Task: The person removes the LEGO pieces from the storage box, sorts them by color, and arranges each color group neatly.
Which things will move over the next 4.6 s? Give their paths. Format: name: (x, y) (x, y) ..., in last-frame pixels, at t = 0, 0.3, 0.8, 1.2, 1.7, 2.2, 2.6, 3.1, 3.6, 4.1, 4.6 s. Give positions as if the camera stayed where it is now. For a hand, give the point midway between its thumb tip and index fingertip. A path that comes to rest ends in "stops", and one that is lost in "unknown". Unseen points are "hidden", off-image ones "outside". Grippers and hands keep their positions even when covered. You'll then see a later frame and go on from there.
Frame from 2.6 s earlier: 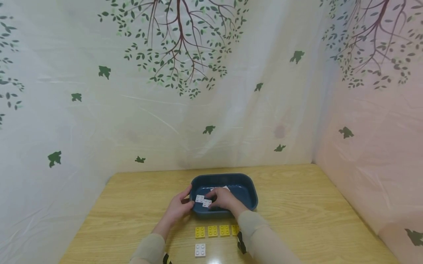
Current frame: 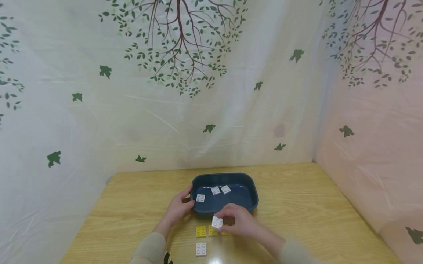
white LEGO brick: (217, 222) (217, 237) (216, 248) stops
right hand: (217, 223) (216, 237) (214, 248) (214, 247) (214, 240) (210, 213) (204, 199) stops

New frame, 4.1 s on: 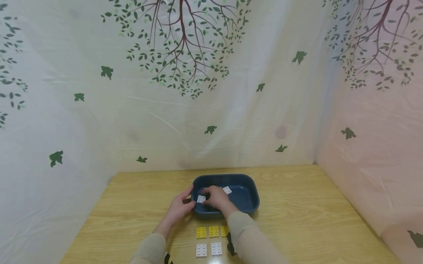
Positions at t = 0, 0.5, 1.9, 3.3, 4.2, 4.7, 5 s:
white LEGO brick: (201, 199) (202, 199) (224, 215) (230, 249) stops
right hand: (202, 198) (203, 199) (224, 216) (230, 250) (226, 198) (224, 189) (225, 190)

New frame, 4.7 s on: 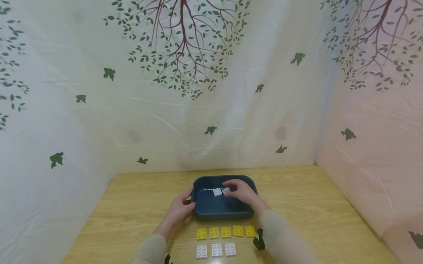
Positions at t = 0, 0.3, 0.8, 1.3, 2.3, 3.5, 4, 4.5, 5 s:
white LEGO brick: (226, 191) (226, 190) (226, 191) (226, 193) (225, 195) (237, 215) (242, 239) (242, 245) (241, 246)
right hand: (224, 189) (224, 190) (226, 190) (226, 193) (225, 195) (237, 216) (241, 238) (240, 246) (240, 247)

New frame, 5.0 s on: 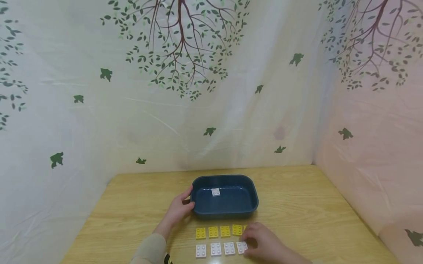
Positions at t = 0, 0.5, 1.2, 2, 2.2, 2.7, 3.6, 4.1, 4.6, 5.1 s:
white LEGO brick: (215, 192) (215, 192) (215, 192) (215, 192) (216, 192) (216, 193) (217, 197) (218, 193) (227, 199) (243, 215)
right hand: (241, 248) (236, 233) (220, 197) (215, 191) (215, 192) (216, 193) (216, 198) (218, 194) (228, 200) (242, 214)

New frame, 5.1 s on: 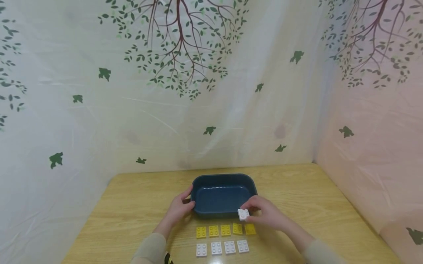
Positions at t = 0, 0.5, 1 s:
white LEGO brick: (243, 214) (255, 234) (256, 243)
right hand: (243, 214) (254, 234) (255, 242)

